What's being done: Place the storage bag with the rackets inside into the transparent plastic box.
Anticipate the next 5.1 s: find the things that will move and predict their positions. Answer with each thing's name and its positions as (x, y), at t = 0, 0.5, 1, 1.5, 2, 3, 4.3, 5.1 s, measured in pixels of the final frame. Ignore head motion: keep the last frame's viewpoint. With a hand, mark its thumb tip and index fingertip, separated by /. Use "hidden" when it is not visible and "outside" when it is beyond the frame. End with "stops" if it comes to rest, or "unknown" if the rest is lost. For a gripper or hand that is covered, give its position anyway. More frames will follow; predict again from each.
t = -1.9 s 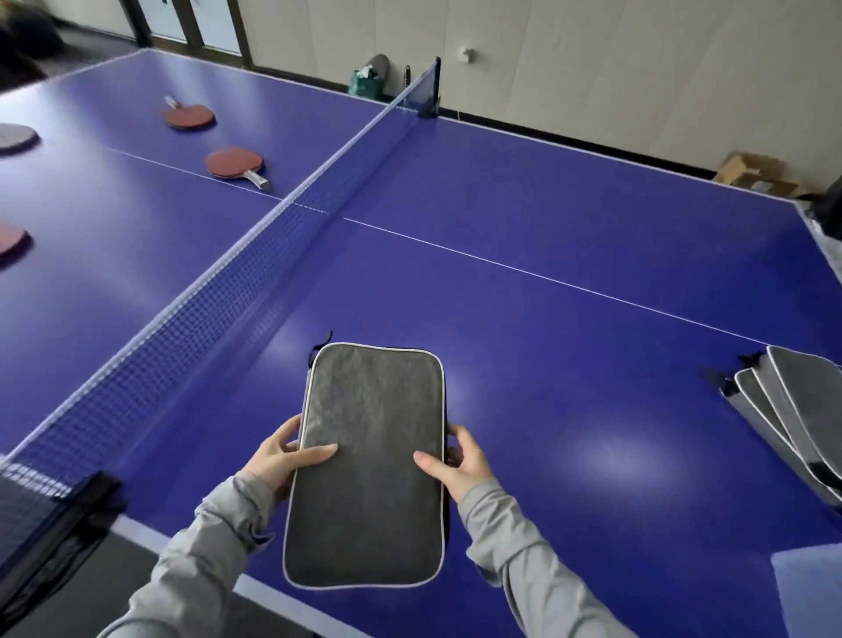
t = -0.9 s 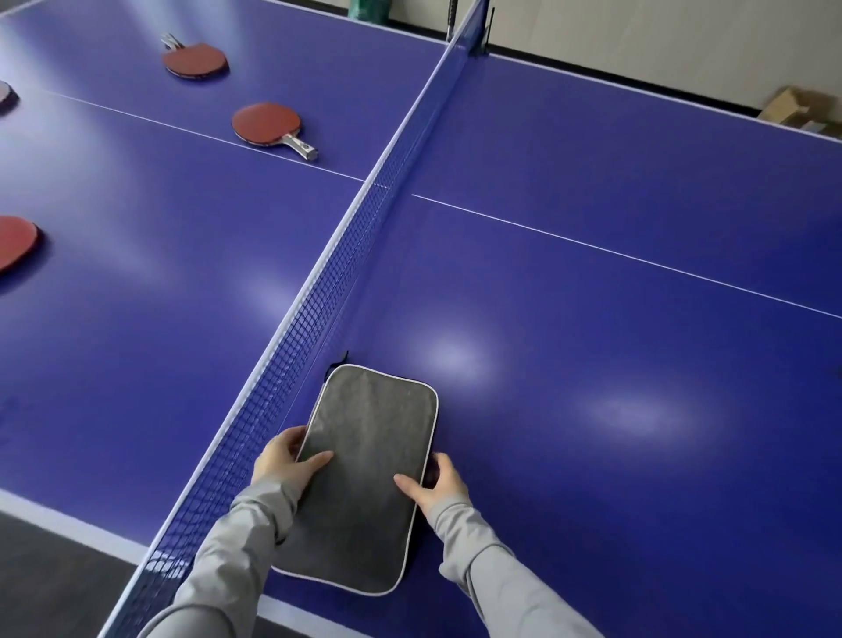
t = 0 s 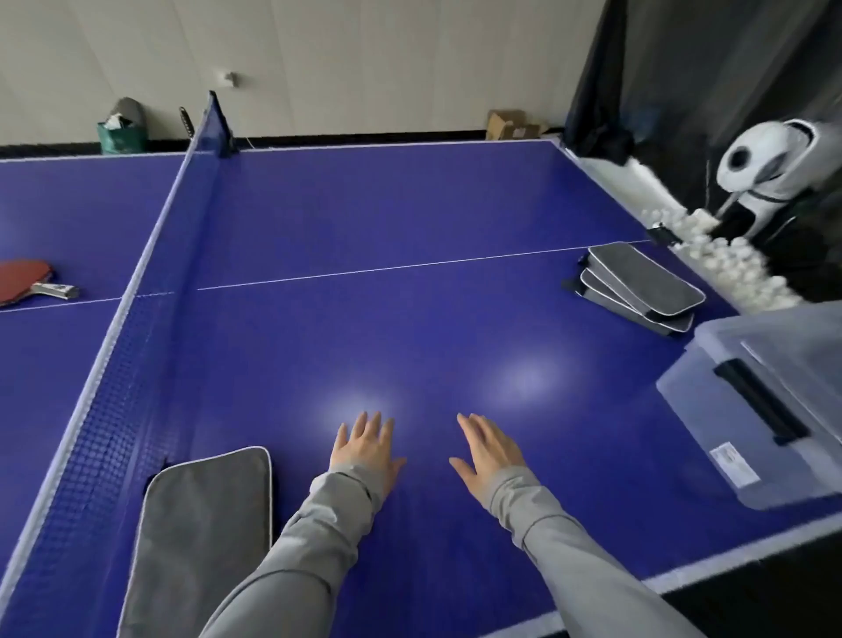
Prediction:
clear plastic box lid: (789, 368) (789, 368) (789, 368) (789, 368) (789, 368) (821, 399) outside (721, 294)
left hand: (403, 450)/(389, 406) (722, 456)/(689, 402) outside/(808, 357) (808, 367)/(765, 332) (797, 396)/(713, 376) (810, 418)/(756, 410) (819, 405)/(757, 372) (701, 337)/(657, 308)
right hand: (451, 450)/(461, 407) (793, 493)/(808, 444) outside outside outside outside outside (794, 282)/(788, 255)

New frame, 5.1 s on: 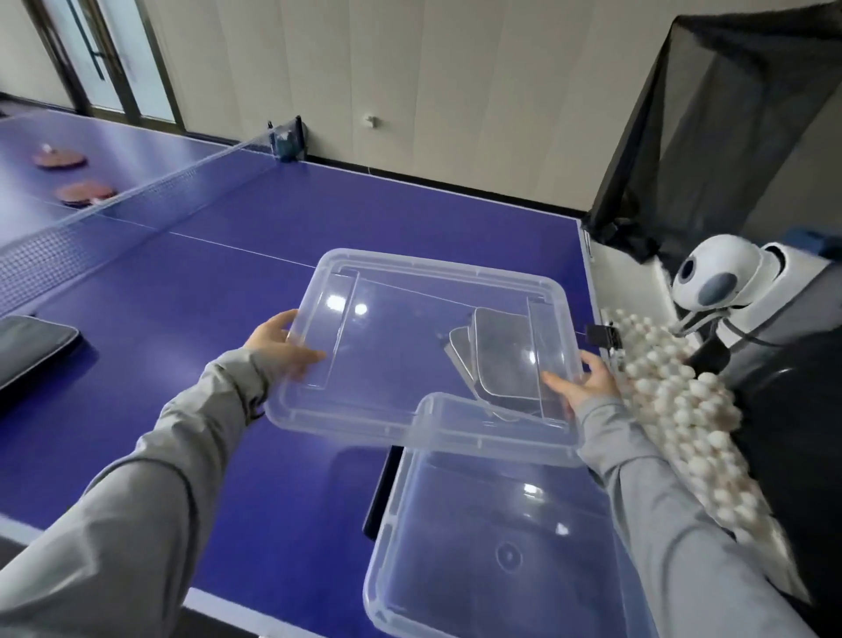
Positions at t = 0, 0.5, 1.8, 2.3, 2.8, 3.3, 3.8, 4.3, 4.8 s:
gray zippered racket bag: (24, 353) (24, 353) (24, 353) (24, 353) (24, 353) (24, 353) (24, 353) outside (43, 347)
clear plastic box lid: (432, 350) (337, 284) (335, 330) stops
left hand: (322, 357)/(310, 318) (257, 279)/(249, 267) (274, 329)/(263, 312) (246, 357)/(243, 329) (110, 389)/(103, 352) outside outside outside (3, 328)/(36, 335)
right hand: (538, 377)/(573, 355) (410, 310)/(444, 306) (387, 356)/(418, 347) (353, 365)/(378, 348) (234, 397)/(260, 363) (47, 386)/(98, 357) outside/(61, 364) outside/(61, 361) (47, 337)/(101, 317)

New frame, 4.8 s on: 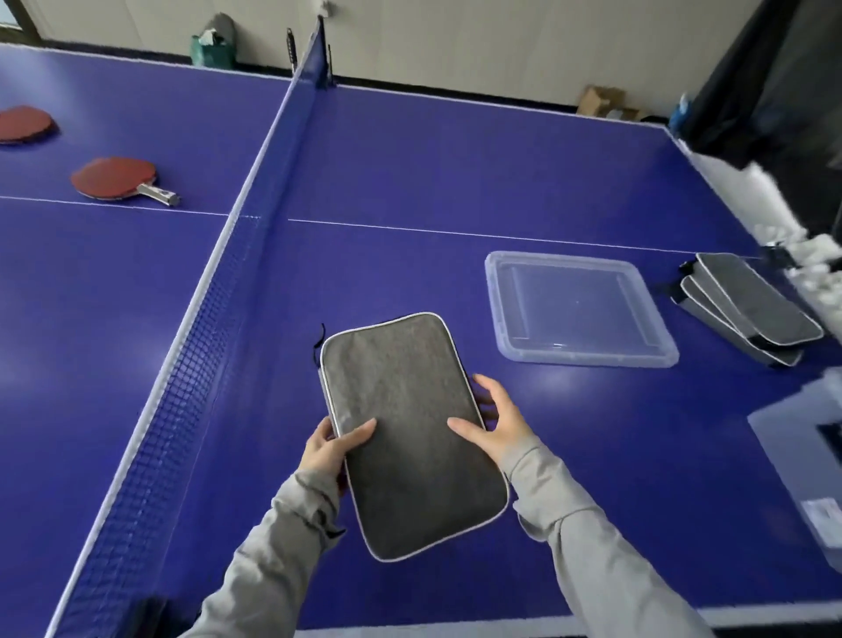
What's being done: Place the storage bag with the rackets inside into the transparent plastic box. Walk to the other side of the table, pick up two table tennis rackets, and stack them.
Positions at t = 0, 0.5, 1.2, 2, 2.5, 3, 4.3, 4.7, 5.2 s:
gray zippered racket bag: (410, 431) (646, 440) outside outside outside outside outside stops
left hand: (378, 426)/(367, 415) (629, 455)/(593, 437) outside outside outside outside/(807, 460) outside/(811, 445) outside outside/(829, 501)
right hand: (447, 423)/(468, 377) (721, 487)/(768, 469) outside outside outside outside outside outside outside

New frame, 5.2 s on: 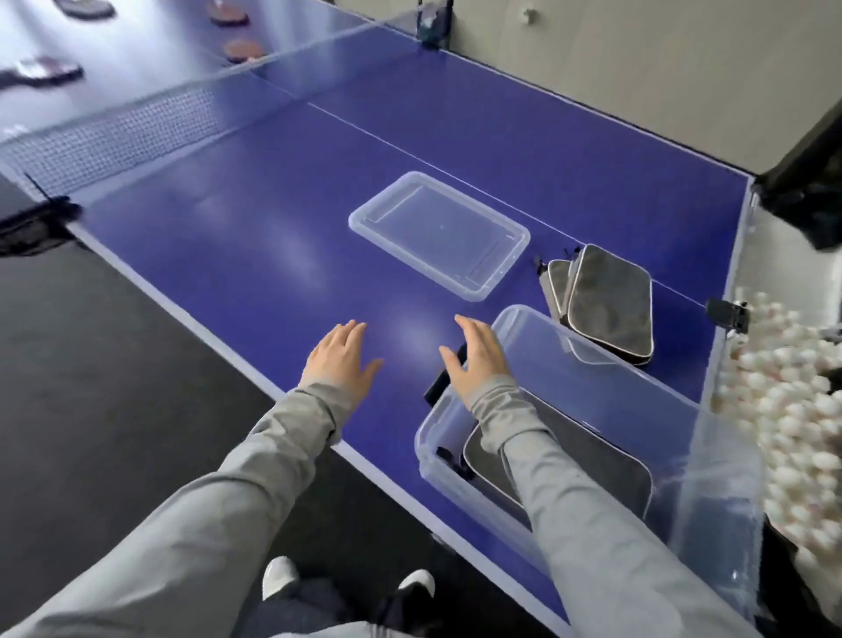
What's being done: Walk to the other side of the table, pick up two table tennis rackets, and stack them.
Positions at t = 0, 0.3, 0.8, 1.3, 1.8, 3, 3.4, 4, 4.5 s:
left hand: (380, 356)/(360, 318) (238, 402)/(217, 371) (11, 553)/outside outside outside outside outside (84, 84)/(95, 71) (147, 81)/(150, 72)
right hand: (444, 348)/(458, 318) (293, 373)/(303, 337) (143, 450)/(155, 423) (67, 401)/(79, 385) outside outside outside (88, 98)/(112, 103) (187, 81)/(204, 81)

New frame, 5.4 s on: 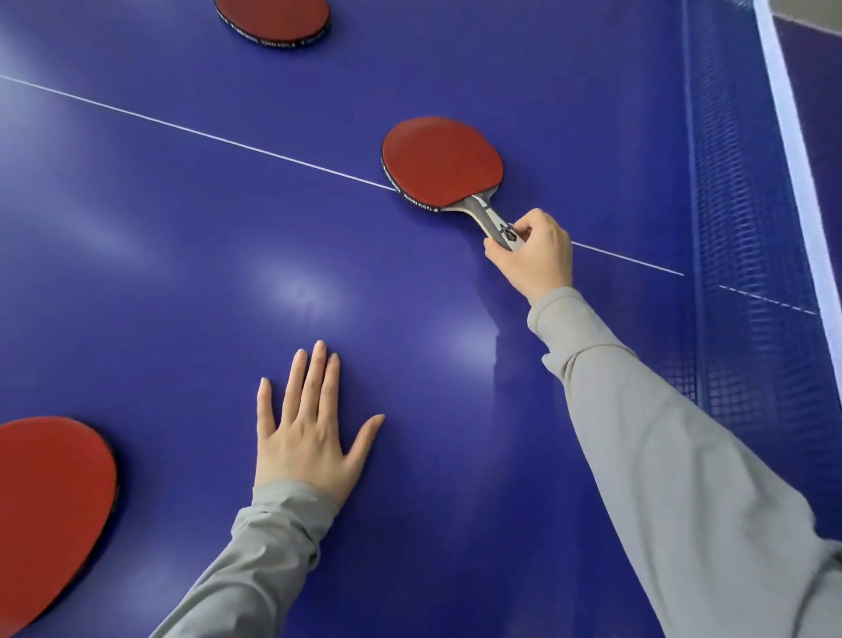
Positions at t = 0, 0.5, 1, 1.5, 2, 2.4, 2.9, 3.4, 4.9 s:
dark red racket with gray handle: (446, 168) (478, 294) (330, 534) outside outside outside outside outside outside
bright red racket with red-black handle: (39, 520) (39, 520) (39, 520) (19, 553) (74, 618) (49, 622) outside (96, 607) outside
left hand: (372, 411)/(326, 361) (361, 432)/(333, 374) outside outside outside outside outside outside outside
right hand: (488, 239)/(513, 239) (503, 395)/(537, 416) outside outside outside outside outside outside outside

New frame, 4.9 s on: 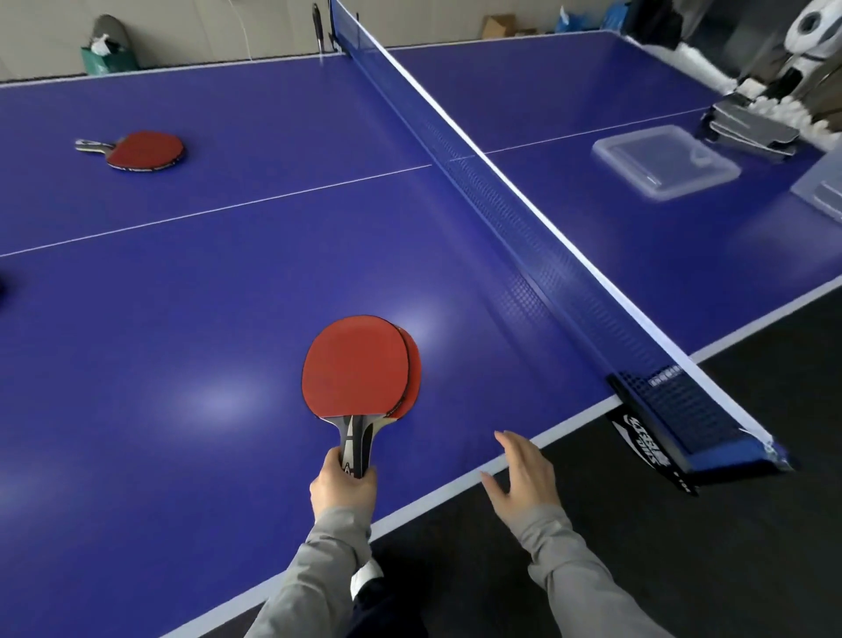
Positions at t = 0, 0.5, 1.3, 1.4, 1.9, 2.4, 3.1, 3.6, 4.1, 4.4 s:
dark red racket with gray handle: (355, 375) (557, 467) outside outside outside (776, 337) (626, 283) (600, 291) (596, 294) (609, 287)
bright red racket with red-black handle: (382, 379) (582, 477) outside outside outside (787, 337) (637, 281) (612, 289) (609, 292) (621, 287)
left hand: (366, 466)/(358, 465) (560, 593)/(547, 582) outside outside outside (820, 407)/(820, 410) (665, 333)/(667, 331) (642, 343)/(628, 344) (643, 345)/(620, 346) (664, 337)/(619, 331)
right hand: (480, 471)/(496, 430) (658, 635)/(669, 576) outside outside outside outside (764, 306)/(750, 284) (734, 297)/(716, 275) stops

